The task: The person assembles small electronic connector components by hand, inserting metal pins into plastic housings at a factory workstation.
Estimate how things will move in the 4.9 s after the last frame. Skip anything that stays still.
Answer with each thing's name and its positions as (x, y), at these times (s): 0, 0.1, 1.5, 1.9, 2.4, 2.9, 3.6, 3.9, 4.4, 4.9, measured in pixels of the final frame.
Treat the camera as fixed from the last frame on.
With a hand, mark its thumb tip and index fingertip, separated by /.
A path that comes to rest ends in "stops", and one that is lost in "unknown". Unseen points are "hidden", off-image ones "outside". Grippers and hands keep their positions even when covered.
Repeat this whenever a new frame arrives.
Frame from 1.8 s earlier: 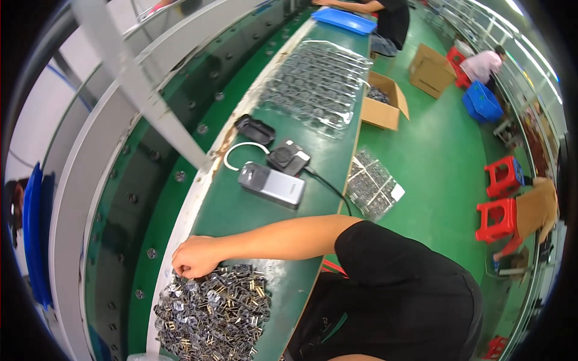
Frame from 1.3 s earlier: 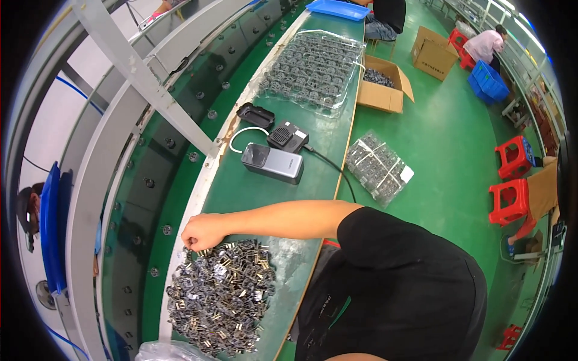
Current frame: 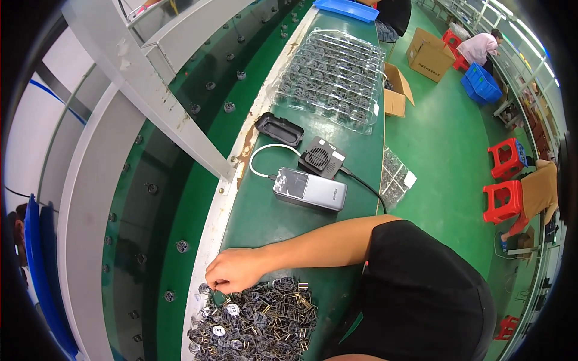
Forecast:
round grey plastic housing: hidden hidden (258, 337) (244, 359) (228, 329) (193, 312) (234, 297) (242, 296) (234, 300) (218, 298)
metal pin insert: (205, 290) (207, 291) (230, 234) (233, 229) (241, 242) (239, 226) (231, 290) (239, 298) (231, 300) (214, 297)
left hand: (162, 324)/(147, 315) (162, 325)/(147, 317) (254, 347)/(239, 338) (251, 360)/(226, 348) (228, 355)/(211, 343) (202, 345)/(172, 324) (225, 339)/(203, 318) (229, 340)/(214, 320) (225, 334)/(204, 316) (208, 336)/(184, 324)
right hand: (224, 291)/(221, 289) (224, 291)/(222, 289) (234, 257)/(229, 255) (232, 259)/(228, 256) (237, 274)/(231, 273) (233, 264)/(227, 264) (209, 334)/(197, 336) (212, 338)/(200, 340) (211, 328)/(202, 331) (202, 322)/(190, 326)

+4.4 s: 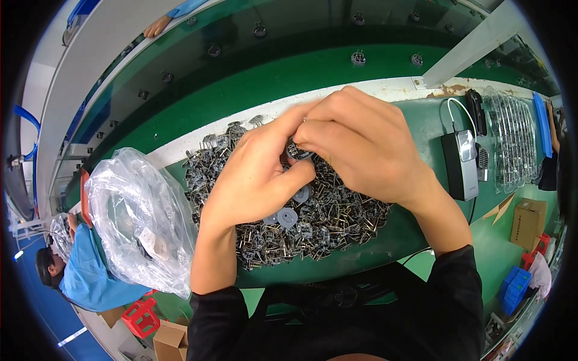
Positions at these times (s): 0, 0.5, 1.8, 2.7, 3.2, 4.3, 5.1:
round grey plastic housing: (298, 151) (306, 133) (386, 51) stops
metal pin insert: (297, 147) (302, 129) (386, 49) stops
round grey plastic housing: hidden hidden (296, 198) (328, 143) (282, 68) (337, 62) (337, 62)
metal pin insert: hidden hidden (352, 130) (331, 138) (283, 67) (338, 60) (338, 60)
round grey plastic housing: hidden hidden (255, 194) (300, 143) hidden (206, 78) (276, 121)
left hand: (308, 166)/(316, 126) (310, 146)/(307, 104) (257, 206)/(264, 181) (294, 118)/(315, 112) (265, 71)/(264, 68) (214, 76)/(213, 76) (277, 123)/(283, 95)
right hand: (313, 143)/(312, 134) (328, 126)/(323, 113) (354, 135)/(346, 125) (338, 136)/(341, 127) (339, 137)/(329, 125) (331, 129)/(328, 121) (322, 167)/(322, 161)

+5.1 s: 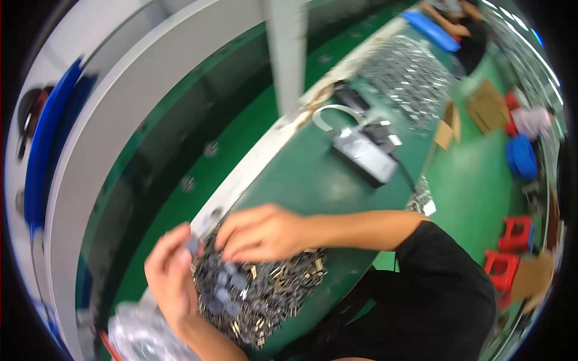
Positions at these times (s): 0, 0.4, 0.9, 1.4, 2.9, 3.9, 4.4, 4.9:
round grey plastic housing: (191, 245) (209, 250) (228, 235) (225, 236) (200, 168) stops
metal pin insert: hidden hidden (227, 238) (225, 236) (199, 167) stops
round grey plastic housing: hidden hidden hidden hidden (249, 253) (238, 242) (249, 245) (239, 241)
metal pin insert: hidden hidden hidden hidden (245, 226) (246, 238) (245, 244) (239, 239)
left hand: (183, 255)/(179, 230) (214, 260)/(206, 237) (234, 248)/(217, 223) (230, 246)/(215, 223) (243, 273)/(232, 265) (240, 264)/(227, 241) (243, 264)/(225, 237) (237, 258)/(219, 235)
right hand: (236, 259)/(230, 257) (231, 261)/(228, 257) (235, 231)/(230, 227) (236, 227)/(224, 225) (240, 231)/(238, 224) (238, 238)/(232, 232) (241, 246)/(235, 242) (237, 243)/(229, 234)

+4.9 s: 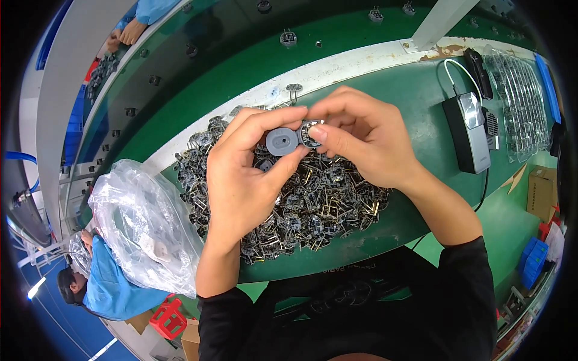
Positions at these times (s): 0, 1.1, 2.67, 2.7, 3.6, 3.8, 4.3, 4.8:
round grey plastic housing: (312, 134) (231, 56) (323, 17) stops
metal pin insert: (312, 132) (233, 55) (323, 16) stops
round grey plastic housing: (282, 142) hidden (319, 129) (318, 128) (231, 64) (229, 63) (267, 41) (267, 41)
metal pin insert: hidden hidden (330, 123) (330, 123) (232, 63) (229, 61) (266, 40) (266, 40)
round grey plastic housing: hidden (264, 171) (264, 171) (264, 171) (264, 171) (264, 171) (265, 169) (276, 174)
left hand: (304, 152)/(301, 111) (236, 53)/(243, 49) (309, 151)/(307, 106) (310, 150)/(307, 106) (225, 63)/(224, 58) (221, 61)/(216, 59) (266, 177)/(251, 160) (278, 183)/(271, 158)
right hand: (318, 134)/(312, 118) (344, 126)/(328, 115) (339, 125)/(340, 105) (339, 125)/(340, 106) (329, 99)/(307, 87) (318, 100)/(299, 92) (331, 94)/(321, 84) (308, 164)/(305, 152)

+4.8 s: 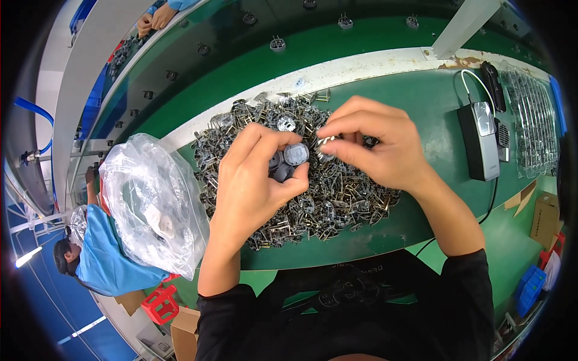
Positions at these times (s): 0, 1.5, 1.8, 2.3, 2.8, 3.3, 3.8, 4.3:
round grey plastic housing: (295, 153) (261, 55) (254, 58) (303, 43) stops
metal pin insert: (323, 147) (263, 54) (256, 57) (304, 41) stops
round grey plastic housing: hidden hidden hidden (247, 60) (273, 92) (322, 116) hidden hidden
left hand: (296, 165)/(292, 138) (251, 54)/(254, 53) (247, 60)/(246, 60) (229, 59)/(236, 49) (262, 104)/(263, 72) (321, 129)/(324, 94) (237, 68)/(238, 61) (202, 75)/(211, 71)
right hand: (328, 146)/(327, 133) (339, 101)/(327, 88) (321, 110)/(318, 102) (330, 105)/(331, 96) (331, 104)/(336, 96) (341, 115)/(349, 104) (300, 107)/(298, 95) (300, 105)/(302, 104)

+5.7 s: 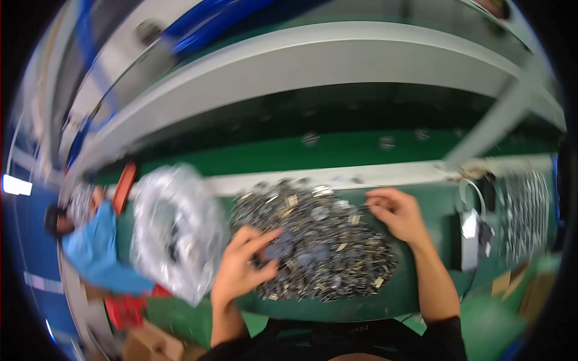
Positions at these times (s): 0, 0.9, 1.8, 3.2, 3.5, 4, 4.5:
round grey plastic housing: (281, 246) (337, 203) (315, 221) (344, 235) (346, 236) (338, 209) (312, 140)
metal pin insert: hidden (358, 218) (371, 217) (352, 236) (347, 235) (341, 209) (313, 139)
left hand: (273, 263)/(280, 234) (340, 215)/(349, 193) (315, 231)/(321, 229) (339, 251)/(352, 231) (337, 251)/(351, 232) (341, 218)/(351, 203) (313, 141)/(313, 136)
right hand: (372, 210)/(368, 196) (365, 224)/(363, 210) (372, 218)/(370, 211) (361, 236)/(359, 230) (354, 236)/(357, 230) (377, 205)/(373, 195) (363, 191)/(360, 174)

